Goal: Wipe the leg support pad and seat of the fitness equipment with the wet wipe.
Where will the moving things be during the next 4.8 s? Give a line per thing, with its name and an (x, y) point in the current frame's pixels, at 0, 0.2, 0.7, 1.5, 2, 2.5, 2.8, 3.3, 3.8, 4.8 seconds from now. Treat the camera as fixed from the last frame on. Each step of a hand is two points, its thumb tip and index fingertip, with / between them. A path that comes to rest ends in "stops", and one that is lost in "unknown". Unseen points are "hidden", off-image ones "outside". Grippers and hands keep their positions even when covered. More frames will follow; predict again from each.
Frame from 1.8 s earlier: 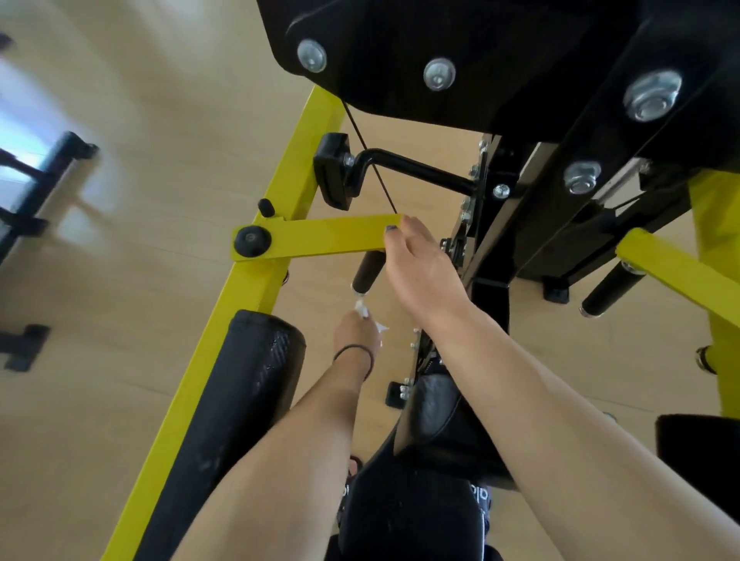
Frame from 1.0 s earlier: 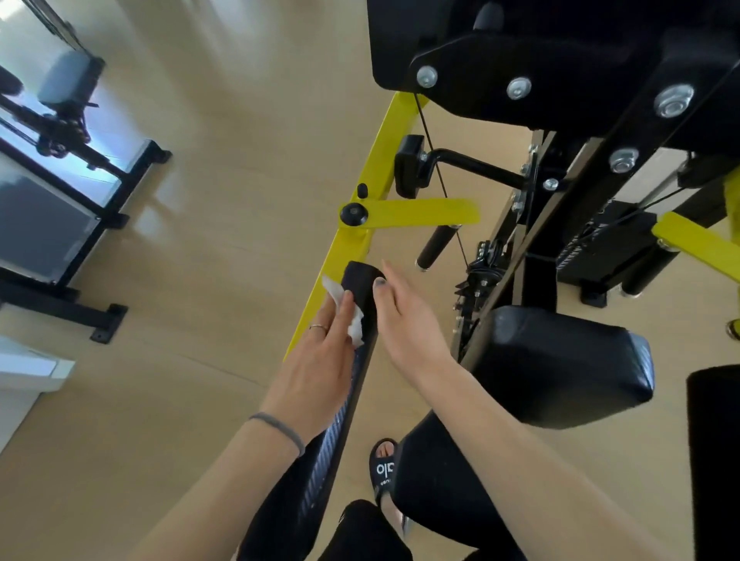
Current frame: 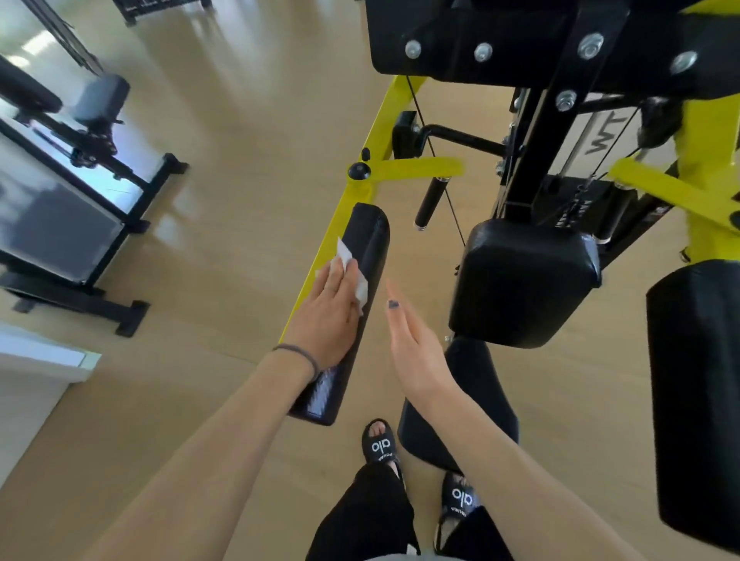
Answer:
white wet wipe: (353, 274) (351, 296) (301, 338) (324, 315) (327, 365) (310, 388) (345, 298) (367, 237) (376, 205) (333, 354)
left hand: (348, 297)/(343, 261) (342, 318)/(348, 278) (281, 306)/(280, 294) (305, 289)/(325, 291) (329, 284)/(330, 287) (332, 280)/(331, 284) (330, 269)/(333, 278) (328, 267)/(330, 280) stops
right hand: (393, 300)/(390, 274) (390, 323)/(391, 291) (294, 368)/(311, 330) (294, 351)/(317, 325) (317, 388)/(341, 363) (286, 422)/(317, 387) (349, 320)/(357, 295) (369, 250)/(374, 235) (378, 224)/(380, 208) (337, 381)/(361, 349)

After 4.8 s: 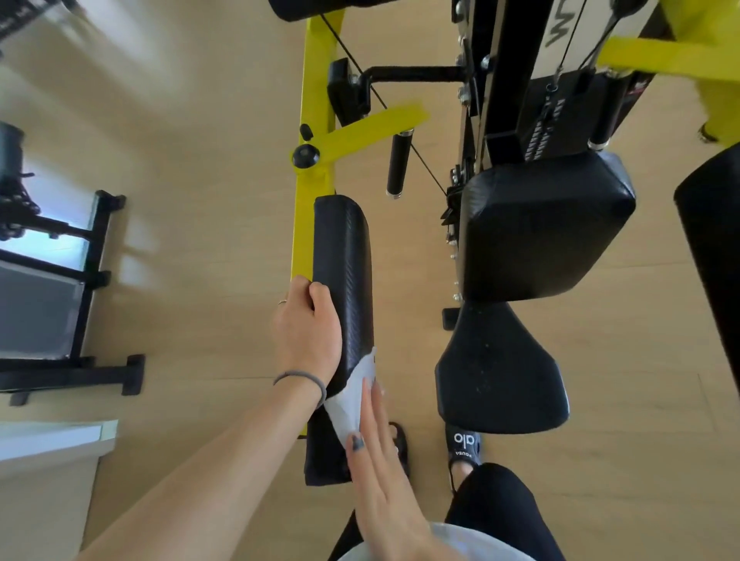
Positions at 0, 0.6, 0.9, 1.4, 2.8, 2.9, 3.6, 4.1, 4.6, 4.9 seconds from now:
white wet wipe: (350, 399) (380, 385) (389, 394) (382, 352) hidden hidden (339, 492) (545, 509) (500, 407) (482, 403)
left hand: (309, 285)/(314, 305) (309, 287)/(316, 308) (309, 286)/(314, 307) (309, 286)/(314, 306) (307, 285)/(312, 309) (307, 285)/(313, 307) (309, 293)/(309, 294) (474, 423)/(470, 389) (446, 393)/(431, 373) (441, 377)/(439, 362)
right hand: (367, 430)/(381, 380) (386, 367)/(362, 386) (379, 392)/(361, 404) (366, 351)/(343, 362) (380, 346)/(352, 368) (376, 365)/(350, 384) (385, 434)/(341, 464) (586, 489)/(537, 463) (491, 427)/(486, 404) (468, 431)/(463, 399)

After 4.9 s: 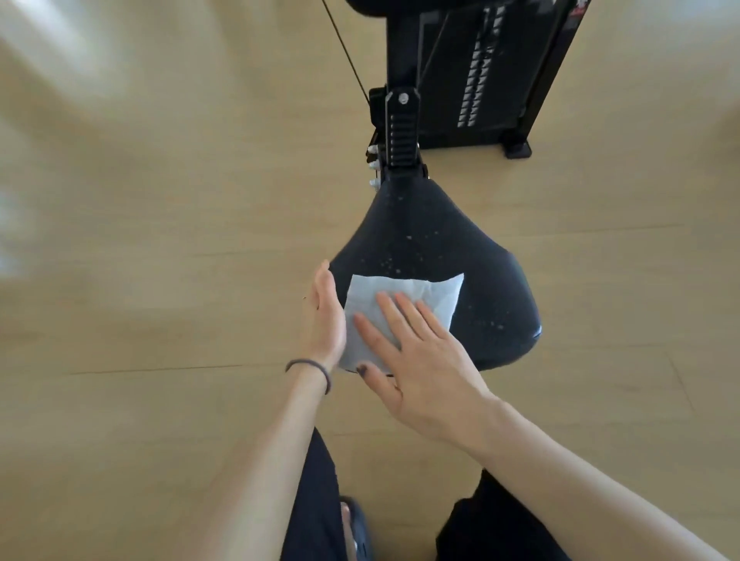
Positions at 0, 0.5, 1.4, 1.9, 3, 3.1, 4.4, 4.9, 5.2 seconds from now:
white wet wipe: (395, 310) (410, 325) (416, 347) (499, 341) (402, 341) (378, 328) (350, 258) (381, 237) (400, 197)
left hand: (326, 269)/(330, 261) (328, 276)/(350, 295) (338, 294)/(327, 280) (331, 287)/(326, 263) (332, 292)/(330, 266) (331, 291)/(336, 269) (318, 279)/(348, 273) (327, 288)/(346, 274) (326, 294)/(341, 273)
right hand: (366, 357)/(365, 311) (393, 357)/(381, 322) (370, 381)/(378, 335) (476, 351)/(522, 329) (373, 371)/(366, 335) (356, 353)/(342, 327) (329, 272)/(321, 251) (351, 253)/(342, 231) (361, 208)/(363, 196)

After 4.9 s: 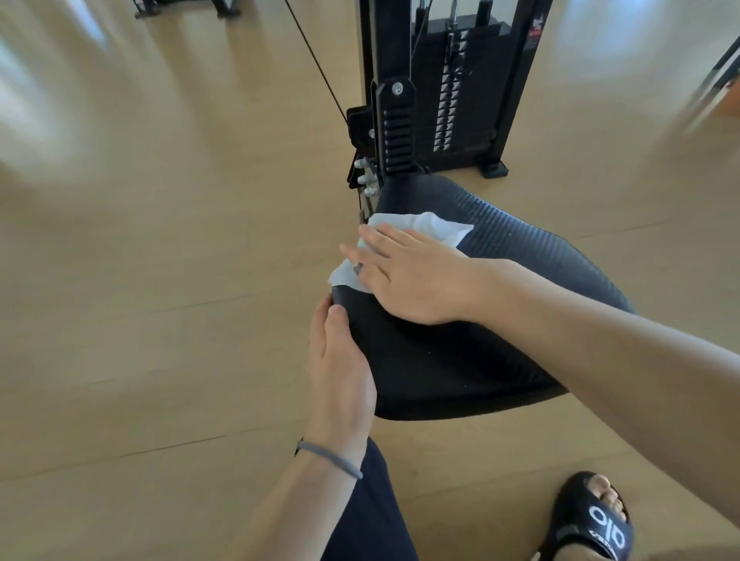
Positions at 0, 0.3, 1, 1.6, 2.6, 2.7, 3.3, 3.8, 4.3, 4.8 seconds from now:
white wet wipe: (399, 237) (410, 195) (433, 331) (518, 330) (552, 250) (518, 231) (415, 190) (404, 201) (411, 181) (443, 182)
left hand: (340, 309)/(361, 288) (339, 317)/(355, 287) (348, 313)/(365, 299) (340, 315)/(356, 286) (338, 315)/(350, 283) (335, 315)/(347, 283) (330, 319)/(347, 285) (328, 317)/(348, 285) (326, 317)/(351, 289) (331, 313)/(357, 285)
right hand: (364, 260)/(347, 238) (366, 210)/(363, 202) (405, 368)/(365, 323) (475, 373)/(454, 319) (572, 253)/(553, 257) (533, 218)/(518, 251) (360, 217)/(364, 228) (362, 219)/(370, 236) (377, 191)/(382, 210) (446, 179)/(458, 181)

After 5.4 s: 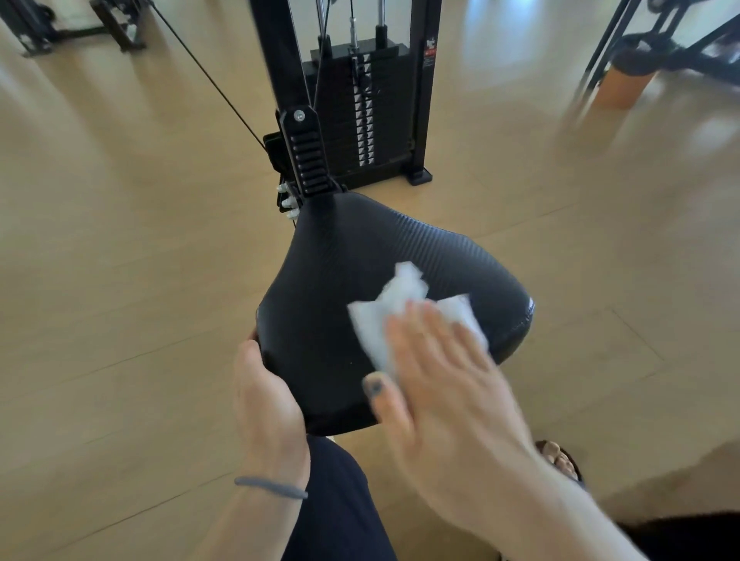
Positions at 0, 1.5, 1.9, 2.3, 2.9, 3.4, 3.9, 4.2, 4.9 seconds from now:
white wet wipe: (410, 315) (438, 229) (329, 211) (334, 338) hidden hidden hidden hidden outside
left hand: (262, 341)/(295, 322) (258, 334)/(301, 325) (253, 328)/(301, 321) (255, 317)/(316, 327) unknown
right hand: (375, 369)/(389, 304) (452, 225)/(446, 237) (306, 240)/(302, 218) (364, 433)/(323, 398) outside unknown

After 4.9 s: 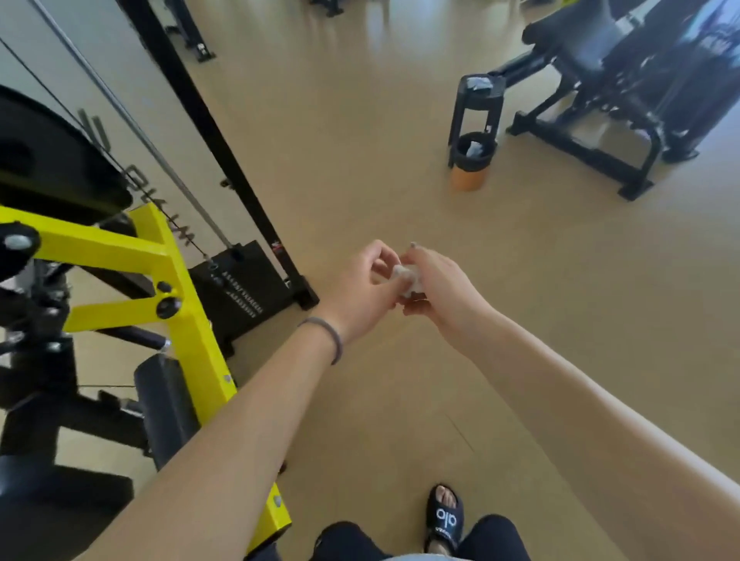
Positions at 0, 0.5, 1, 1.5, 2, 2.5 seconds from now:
white wet wipe: (406, 280) (470, 165) (508, 82) (542, 36) (517, 30) (498, 58)
left hand: (406, 268)/(397, 271) (470, 152)/(465, 152) (512, 74)/(502, 77) (542, 29)/(532, 36) (511, 31)/(511, 31) (491, 44)/(494, 42)
right hand: (408, 253)/(393, 268) (479, 148)/(471, 157) (518, 68)/(504, 78) (552, 20)/(543, 38) (523, 26)/(518, 28) (506, 52)/(508, 60)

